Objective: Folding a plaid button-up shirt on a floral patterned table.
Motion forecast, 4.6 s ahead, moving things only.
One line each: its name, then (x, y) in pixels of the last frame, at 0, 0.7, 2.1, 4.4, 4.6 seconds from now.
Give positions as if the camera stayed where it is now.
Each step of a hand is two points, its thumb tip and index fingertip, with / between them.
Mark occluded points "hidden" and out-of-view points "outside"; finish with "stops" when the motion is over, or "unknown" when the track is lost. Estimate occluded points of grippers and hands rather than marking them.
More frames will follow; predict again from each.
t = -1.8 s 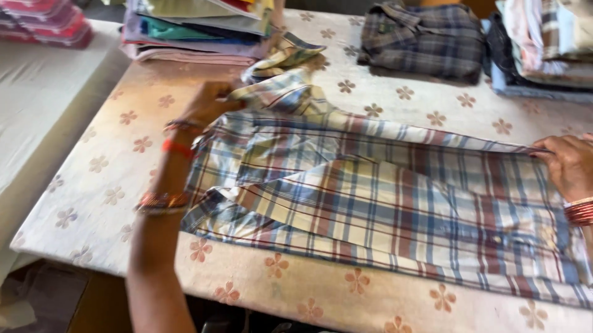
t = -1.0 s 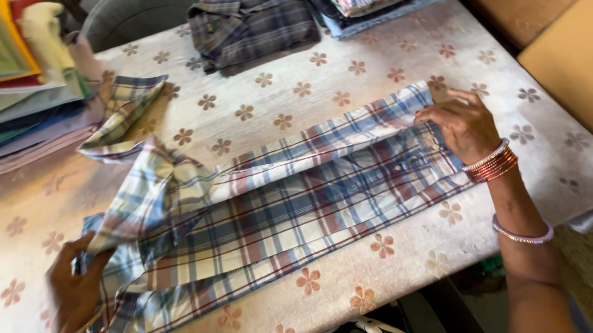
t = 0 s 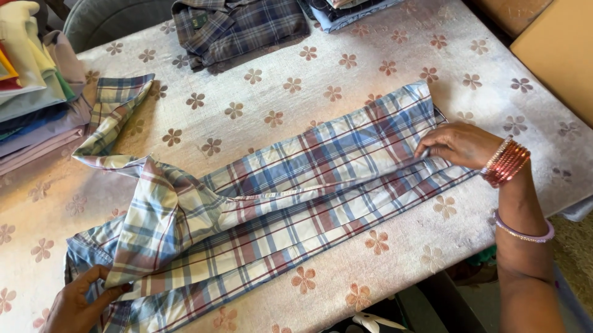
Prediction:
cream, blue and red plaid shirt: (273, 202) (282, 194) (286, 196) (274, 194) (276, 195)
left hand: (120, 284)/(117, 280) (49, 244)/(22, 242) (71, 238)/(50, 231) (68, 215)/(35, 217) (39, 223)/outside
right hand: (427, 159)/(418, 157) (308, 135)/(286, 136) (288, 269)/(265, 301) unknown

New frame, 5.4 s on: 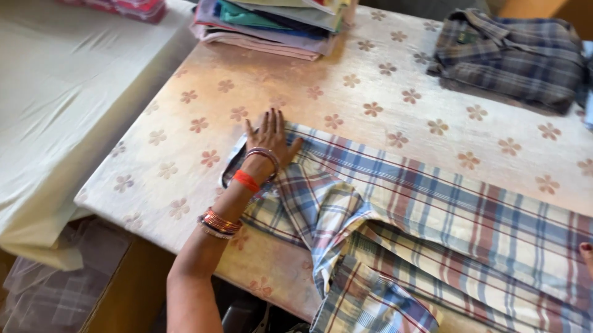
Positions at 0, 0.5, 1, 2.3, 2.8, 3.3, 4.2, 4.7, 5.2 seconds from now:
cream, blue and red plaid shirt: (412, 227) (412, 227) (412, 227) (412, 227) (412, 227) (412, 227) (411, 205) stops
left hand: (302, 139)/(280, 110) (397, 137)/(387, 108) (359, 133)/(359, 106) (407, 148)/(415, 123) (330, 108)/(331, 89) (354, 134)/(355, 128) (333, 137)/(338, 136) stops
right hand: (565, 240)/(579, 227) (468, 177)/(487, 136) (438, 178)/(450, 145) (433, 186)/(450, 152) outside (445, 310)/(419, 275) (522, 238)/(526, 226) (476, 181)/(495, 161) outside

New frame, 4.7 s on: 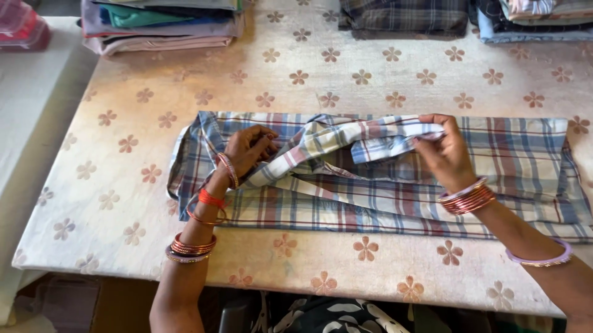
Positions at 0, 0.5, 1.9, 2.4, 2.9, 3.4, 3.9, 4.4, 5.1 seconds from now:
left hand: (269, 138)/(274, 135) (268, 138)/(274, 136) (262, 216)/(271, 179) (248, 192)/(256, 174) (234, 169)/(239, 166) (245, 134)/(248, 134) (254, 136)/(237, 140) (247, 129)/(232, 139) (339, 203)/(339, 160)
right hand: (416, 142)/(428, 117) (557, 124)/(553, 100) unknown

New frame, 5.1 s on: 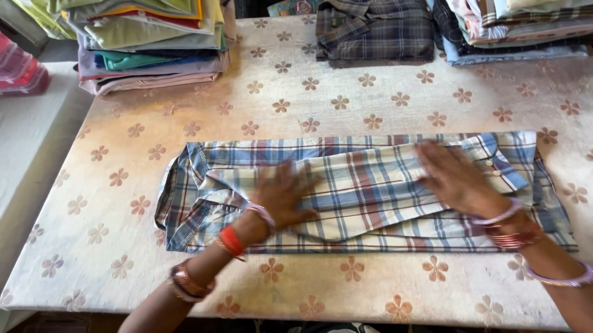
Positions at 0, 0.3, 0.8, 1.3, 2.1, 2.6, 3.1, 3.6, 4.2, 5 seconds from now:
cream, blue and red plaid shirt: (357, 194) (357, 194) (357, 194) (357, 194) (352, 185) (345, 187) (346, 187) (360, 190) (320, 184) (304, 185)
left hand: (321, 215)/(321, 175) (233, 174)/(229, 150) (312, 177)/(296, 140) (226, 150)/(205, 130) (234, 152)/(215, 132) (230, 153)/(213, 135) (232, 151)/(214, 130) (341, 164)/(358, 152) (341, 127)/(378, 141) (360, 176)/(338, 137)
right hand: (417, 182)/(413, 145) (464, 171)/(470, 139) (465, 176)/(472, 144) (468, 180)/(475, 148) (527, 162)/(565, 175) (509, 169)/(543, 180) (504, 169)/(544, 155) (509, 165)/(548, 139) (371, 177)/(369, 133) (391, 196)/(392, 152)

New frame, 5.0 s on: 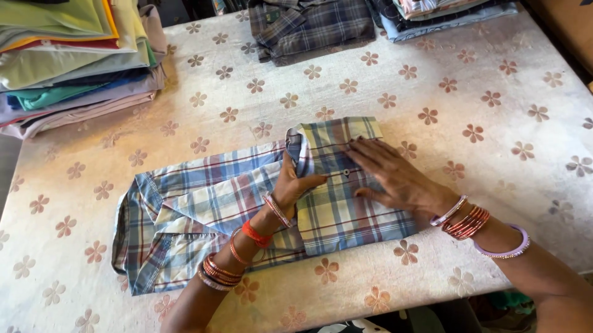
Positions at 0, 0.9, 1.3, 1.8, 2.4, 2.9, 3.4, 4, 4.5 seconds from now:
cream, blue and red plaid shirt: (267, 203) (263, 204) (263, 204) (263, 204) (263, 204) (263, 204) (263, 204) (304, 197) (359, 199)
left hand: (322, 181)/(293, 144) (338, 210)/(312, 144) (322, 232)/(292, 162) (347, 175)/(326, 133) (305, 161)/(276, 131) (305, 163)/(275, 126) (211, 152)/(218, 126) (325, 163)/(317, 143) (442, 247)/(403, 178)
right hand: (355, 195)/(347, 150) (359, 215)/(346, 159) (381, 232)/(364, 176) (348, 162)/(343, 127) (365, 160)/(363, 121) (397, 209)/(397, 159) (388, 180)/(396, 142) (417, 158)/(421, 121) (470, 127)/(470, 88)

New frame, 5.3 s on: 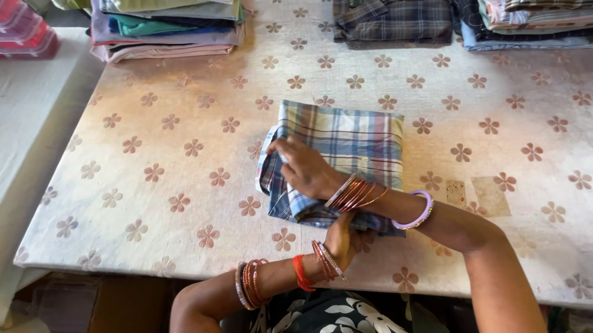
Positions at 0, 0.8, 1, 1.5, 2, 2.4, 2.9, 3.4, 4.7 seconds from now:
cream, blue and red plaid shirt: (335, 166) (334, 166) (336, 166) (342, 159) (346, 150) stops
left hand: (351, 207)/(369, 224) (342, 160)/(338, 124) (354, 149)/(351, 114) (355, 138)/(342, 109) (353, 136)/(335, 109) (358, 142)/(351, 108) (346, 224)/(355, 167) (372, 148)/(369, 104) (340, 216)/(345, 166)
right hand: (283, 165)/(270, 152) (388, 118)/(384, 105) (386, 115)/(381, 105) (393, 94)/(396, 91) (405, 139)/(400, 110) (409, 219)/(416, 182) (424, 202)/(420, 190) (403, 162)/(405, 123) (409, 193)/(421, 147)

